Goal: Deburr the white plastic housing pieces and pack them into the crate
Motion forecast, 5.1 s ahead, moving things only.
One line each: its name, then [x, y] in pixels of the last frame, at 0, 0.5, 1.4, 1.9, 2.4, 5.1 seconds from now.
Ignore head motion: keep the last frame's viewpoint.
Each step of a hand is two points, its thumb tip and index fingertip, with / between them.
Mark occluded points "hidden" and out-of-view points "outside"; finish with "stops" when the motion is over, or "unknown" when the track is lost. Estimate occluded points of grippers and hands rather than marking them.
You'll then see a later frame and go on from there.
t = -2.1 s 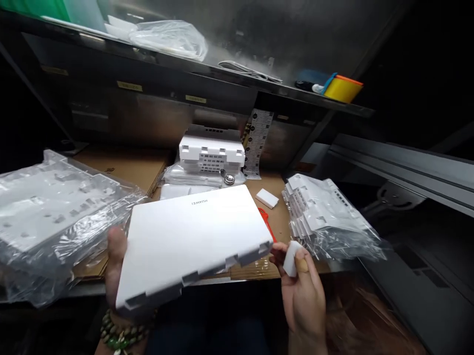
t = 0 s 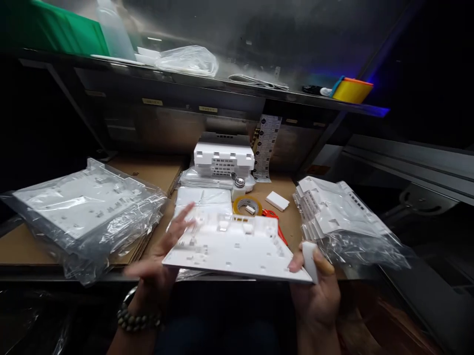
white plastic housing panel: [233, 248] [214, 236] [188, 239] [194, 254] [199, 267] hidden
small white sponge: [310, 260] [264, 252] [281, 246] [267, 243] [271, 218] hidden
left hand: [139, 250]/[192, 223] [184, 218]/[209, 205] [147, 221]/[171, 212] unknown
right hand: [315, 249]/[300, 251] [258, 257]/[259, 247] [282, 249]/[280, 243] [270, 248]/[265, 243] [273, 220]/[270, 212] unknown

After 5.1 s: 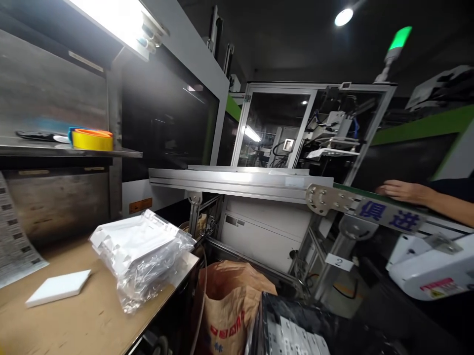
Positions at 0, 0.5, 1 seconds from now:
orange air blow gun: hidden [62, 301] [4, 351]

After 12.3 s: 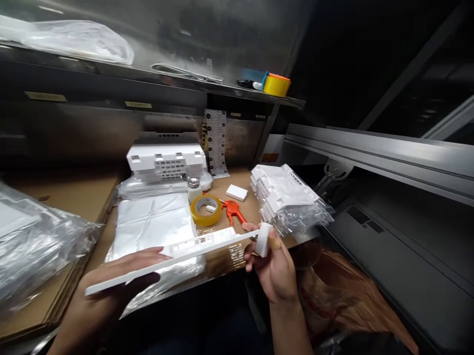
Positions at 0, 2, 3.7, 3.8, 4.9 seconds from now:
white plastic housing panel: [178, 258] hidden [188, 241] [197, 234] [169, 243]
small white sponge: [263, 239] [193, 214] [237, 234] [235, 246] [145, 314]
right hand: [271, 229]/[254, 227] [193, 213]/[193, 205] [238, 243]/[231, 237] [237, 251]/[233, 243] [160, 312]/[152, 304]

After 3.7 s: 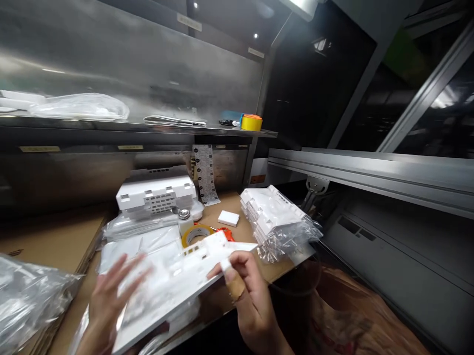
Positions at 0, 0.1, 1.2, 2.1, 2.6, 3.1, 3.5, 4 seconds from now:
white plastic housing panel: [178, 281] [188, 271] [159, 286] hidden hidden hidden [153, 343] [149, 332]
small white sponge: [226, 265] [224, 279] outside [205, 278] [218, 255] [215, 245] [120, 286] [195, 225]
right hand: [227, 274]/[220, 270] [228, 284]/[223, 275] outside [215, 281]/[210, 274] [223, 257]/[218, 251] [223, 245]/[221, 241] [152, 284]/[140, 276] [194, 228]/[196, 225]

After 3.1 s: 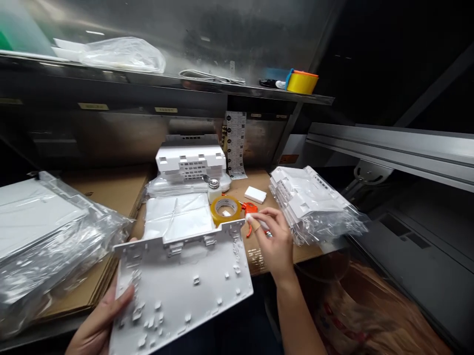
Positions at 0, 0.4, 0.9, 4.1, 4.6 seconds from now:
white plastic housing panel: hidden [194, 289] [189, 278] [225, 310] [296, 265]
small white sponge: [250, 218] [172, 239] [230, 195] [233, 209] [233, 209]
right hand: [258, 220]/[255, 215] [196, 243]/[187, 233] [228, 198]/[229, 196] [276, 282]/[259, 280] [350, 281]/[331, 267]

